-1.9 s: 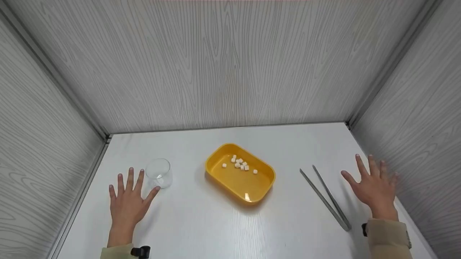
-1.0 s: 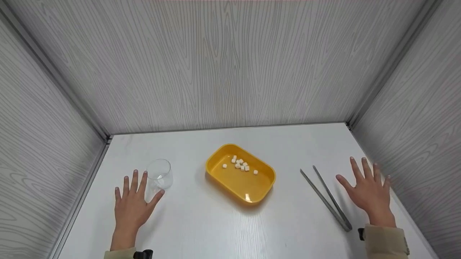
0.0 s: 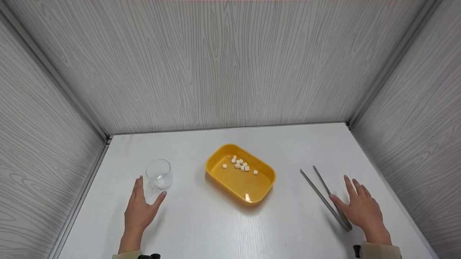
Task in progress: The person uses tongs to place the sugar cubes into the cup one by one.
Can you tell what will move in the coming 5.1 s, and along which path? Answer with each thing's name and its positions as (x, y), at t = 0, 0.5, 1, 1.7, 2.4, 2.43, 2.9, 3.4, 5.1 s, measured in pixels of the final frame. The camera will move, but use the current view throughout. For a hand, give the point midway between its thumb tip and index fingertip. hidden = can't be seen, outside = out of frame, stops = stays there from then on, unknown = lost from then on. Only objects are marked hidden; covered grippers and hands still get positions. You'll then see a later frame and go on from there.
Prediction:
long metal tongs: (329, 201) (329, 201) (329, 200) (329, 200) (329, 199) (329, 199) (329, 199) (328, 197) (321, 181)
left hand: (150, 181) (148, 178) (152, 169) (154, 168) (154, 168) (154, 168) (154, 167) (156, 166) (164, 172)
right hand: (335, 183) (334, 194) (332, 205) (337, 217) (338, 215) (339, 215) (338, 215) (331, 203) (326, 187)

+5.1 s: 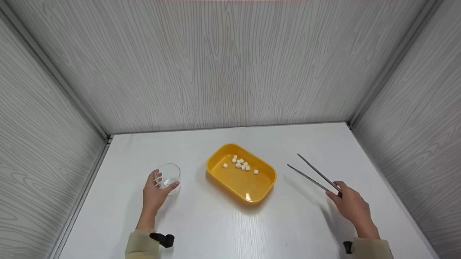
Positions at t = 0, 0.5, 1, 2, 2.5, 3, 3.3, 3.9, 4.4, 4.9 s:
clear glass cup: (169, 177) (181, 183) (191, 186) stops
long metal tongs: (322, 181) (315, 178) (306, 175) (280, 180) (274, 181) (272, 180) stops
left hand: (164, 172) (177, 177) (189, 180) (191, 182) stops
right hand: (327, 186) (319, 182) (310, 178) (285, 184) (278, 184) (274, 182) (275, 183) (273, 182) stops

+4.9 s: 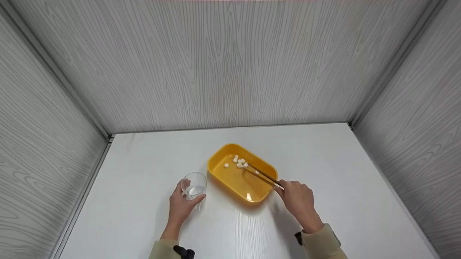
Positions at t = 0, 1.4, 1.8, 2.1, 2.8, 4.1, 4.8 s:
long metal tongs: (270, 180) (231, 189) (249, 180) (262, 180) (273, 184) hidden (272, 183)
white sugar cube: (246, 165) (200, 189) stops
right hand: (272, 185) (241, 194) (255, 186) (266, 183) (277, 188) unknown

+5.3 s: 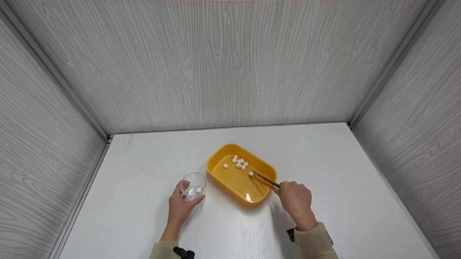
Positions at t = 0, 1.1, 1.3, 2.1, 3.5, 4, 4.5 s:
long metal tongs: (272, 183) (255, 182) (246, 184) (227, 191) (263, 178) stops
white sugar cube: (251, 173) (228, 168) (219, 171) hidden hidden hidden hidden
right hand: (274, 189) (262, 190) (256, 193) (238, 197) (267, 180) (269, 182) (269, 184)

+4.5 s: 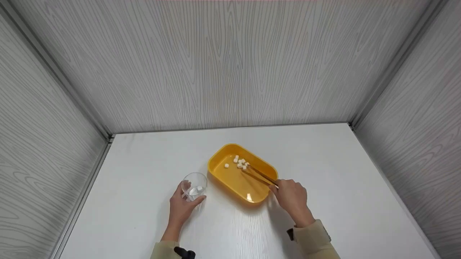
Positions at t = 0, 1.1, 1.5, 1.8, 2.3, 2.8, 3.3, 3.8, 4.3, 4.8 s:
long metal tongs: (265, 178) (265, 179) (265, 178) (265, 177) (256, 177) (237, 183) (227, 190) (241, 182) (254, 176) (259, 177)
white sugar cube: (244, 168) (244, 167) (244, 167) (242, 164) (231, 162) (210, 171) hidden hidden hidden hidden
right hand: (270, 184) (269, 184) (269, 184) (270, 183) (264, 184) (249, 192) (238, 197) (250, 186) (260, 182) (264, 182)

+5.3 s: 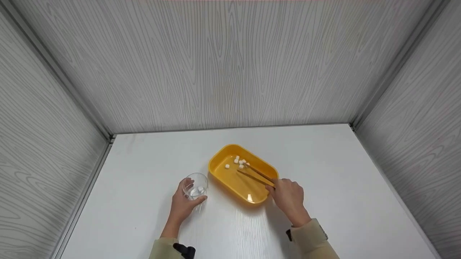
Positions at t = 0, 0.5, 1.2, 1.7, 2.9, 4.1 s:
long metal tongs: (260, 178) (260, 178) (261, 177) (261, 177) (250, 177) (231, 184)
white sugar cube: (241, 166) (241, 166) (241, 166) (241, 166) (225, 163) (201, 173)
right hand: (266, 183) (266, 183) (265, 182) (266, 184) (258, 185) (242, 193)

